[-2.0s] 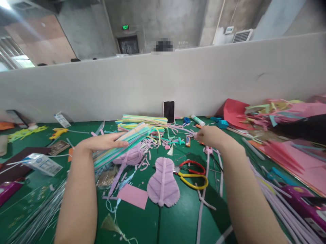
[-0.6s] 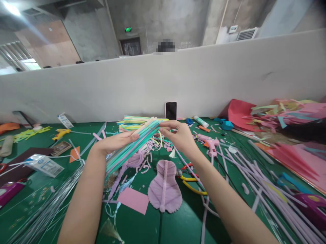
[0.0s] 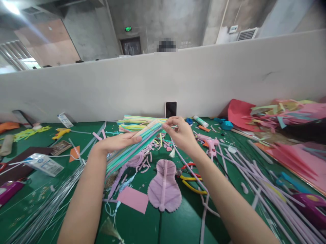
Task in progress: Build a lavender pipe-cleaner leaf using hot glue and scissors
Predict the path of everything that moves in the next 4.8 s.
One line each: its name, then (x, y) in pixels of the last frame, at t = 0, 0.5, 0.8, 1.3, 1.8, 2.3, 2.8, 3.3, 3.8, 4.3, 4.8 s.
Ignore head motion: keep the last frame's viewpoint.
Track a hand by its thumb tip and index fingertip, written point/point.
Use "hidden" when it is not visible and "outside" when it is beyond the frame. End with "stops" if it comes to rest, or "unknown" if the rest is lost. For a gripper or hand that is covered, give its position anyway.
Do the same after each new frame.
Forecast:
lavender pipe-cleaner leaf: (165, 186) (165, 186) (165, 186) (165, 186) (164, 187) (159, 184) (163, 190) (164, 191) (164, 191) (164, 190) (148, 168)
bundle of pastel pipe cleaners: (133, 144) (122, 144) (126, 146) stops
lavender pipe cleaner: hidden (218, 101) (203, 123) (170, 169) (165, 223) (163, 219) (168, 220) (167, 222) (168, 223) (167, 222) (159, 183)
left hand: (143, 136)/(147, 132) (132, 136)/(131, 132) (134, 129)/(127, 122) (178, 189)/(183, 197) (162, 166)/(159, 163) (161, 160)/(157, 159) (161, 165)/(156, 158) (160, 168)/(163, 169) (149, 155)/(145, 153) (169, 171)/(164, 170) (148, 153)/(146, 151)
right hand: (164, 125)/(164, 127) (264, 101)/(260, 104) unknown

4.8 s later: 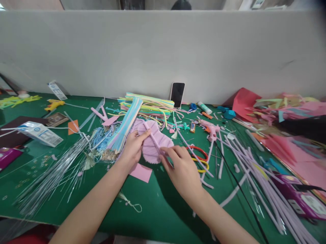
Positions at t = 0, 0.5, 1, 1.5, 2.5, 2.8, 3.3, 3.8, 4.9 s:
lavender pipe-cleaner leaf: (155, 144) (154, 146) (156, 149) (155, 149) (170, 164) (171, 164) (169, 166) (169, 169) (174, 170)
lavender pipe cleaner: (164, 158) (163, 164) (164, 165) (163, 164) (219, 117) (203, 118) (199, 121) (193, 152) (206, 145)
left hand: (155, 130)/(152, 129) (151, 127)/(148, 129) (152, 128)/(149, 133) (152, 128)/(149, 133) (168, 141)/(169, 138) (169, 142)/(166, 135) (164, 138)/(160, 140) (165, 141)/(161, 143) (170, 143)/(165, 144)
right hand: (163, 155)/(161, 149) (165, 164)/(157, 154) (168, 172)/(160, 159) (171, 173)/(163, 161) (190, 122)/(179, 127) (184, 124)/(173, 129) (180, 129)/(171, 133) (179, 148)/(173, 147) (180, 135)/(178, 138)

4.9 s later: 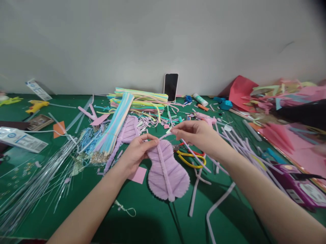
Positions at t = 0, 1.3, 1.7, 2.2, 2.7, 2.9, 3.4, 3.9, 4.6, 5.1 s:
lavender pipe-cleaner leaf: (167, 171) (158, 172) (156, 167) (157, 162) (158, 162) (158, 162) (158, 162) (157, 161) stops
lavender pipe cleaner: (201, 141) (173, 196) (171, 196) (162, 175) (165, 183) (166, 184) (166, 183) (170, 197) (167, 194) (167, 195)
left hand: (162, 141)/(158, 142) (159, 144)/(157, 151) (155, 141)/(154, 147) (153, 140)/(152, 144) (154, 141)/(151, 145) (154, 141)/(152, 145) (154, 141)/(151, 144) (152, 139)/(151, 143) (150, 136)/(149, 138) (155, 142)/(151, 138)
right hand: (173, 132)/(171, 134) (162, 158)/(158, 149) (160, 166)/(157, 152) (168, 186)/(159, 170) (175, 202)/(165, 183) (174, 204)/(165, 184) (173, 203)/(165, 184) (171, 201)/(176, 174) (155, 176)/(162, 160) (156, 174)/(163, 161)

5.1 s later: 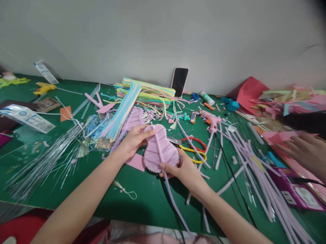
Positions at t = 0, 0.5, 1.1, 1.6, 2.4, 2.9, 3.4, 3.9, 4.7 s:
lavender pipe-cleaner leaf: (160, 149) (158, 148) (154, 149) (156, 149) (158, 153) (158, 153) (154, 153) (152, 151) (154, 146)
lavender pipe cleaner: (168, 183) (168, 182) (172, 187) (188, 185) (256, 100) (227, 97) (164, 183) (164, 187) (165, 173)
left hand: (160, 133)/(156, 130) (159, 131)/(154, 130) (157, 131)/(154, 131) (155, 126)/(153, 130) (151, 123)/(156, 126) (150, 125)/(153, 127) (153, 125)/(148, 134) (154, 127)/(154, 130) (148, 123)/(148, 127)
right hand: (158, 163)/(165, 153) (165, 156)/(173, 137) (158, 149)/(155, 138) (173, 150)/(167, 145) (211, 91)/(206, 84) (181, 106)/(176, 113) (164, 156)/(154, 147) (151, 164)/(151, 149) (161, 169)/(153, 154)

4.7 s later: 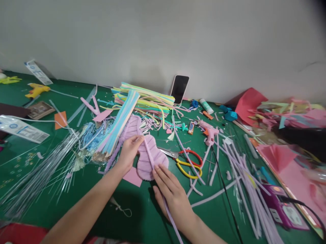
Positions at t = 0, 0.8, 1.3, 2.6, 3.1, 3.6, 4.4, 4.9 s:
bundle of pastel pipe cleaners: (120, 122) (120, 122) (120, 122) (120, 122) (120, 122) (122, 117) (139, 100) (135, 106)
lavender pipe cleaner: (162, 193) (166, 180) (166, 182) (211, 174) (197, 171) (187, 171) (178, 160) (178, 160)
left hand: (146, 137)/(146, 140) (143, 131)/(146, 138) (149, 140)/(148, 135) unknown
right hand: (157, 187)/(150, 173) (166, 180)/(159, 169) (169, 178)/(158, 164) (200, 146)/(200, 145) (180, 144)/(185, 150) (174, 148)/(181, 157) (170, 129)/(172, 134) (150, 86)/(152, 82)

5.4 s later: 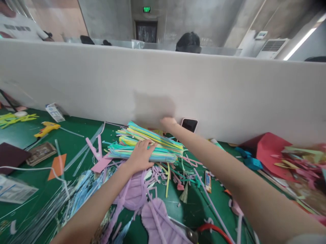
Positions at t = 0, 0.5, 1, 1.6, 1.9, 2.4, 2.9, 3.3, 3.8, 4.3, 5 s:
lavender pipe cleaner: hidden (180, 144) (148, 185) (141, 206) (139, 208) (143, 206) (142, 207) (136, 231) outside outside outside
lavender pipe cleaner: hidden hidden hidden hidden hidden hidden hidden (178, 163) outside outside outside
left hand: (153, 163)/(157, 144) (161, 166)/(159, 148) (151, 169)/(153, 169) (147, 203)/(150, 202) (148, 202)/(150, 204) (151, 207)/(154, 207) (151, 204)/(154, 205) (142, 200)/(149, 200) (130, 208)/(140, 199) (134, 208)/(147, 201) (141, 216)/(144, 212)
right hand: (157, 128)/(158, 124) (177, 152)/(177, 156) (166, 143)/(168, 145) (154, 133)/(155, 128) (139, 128)/(141, 124) (151, 132)/(153, 129) (148, 126)/(151, 122) (174, 165)/(176, 170) outside outside outside/(245, 238)

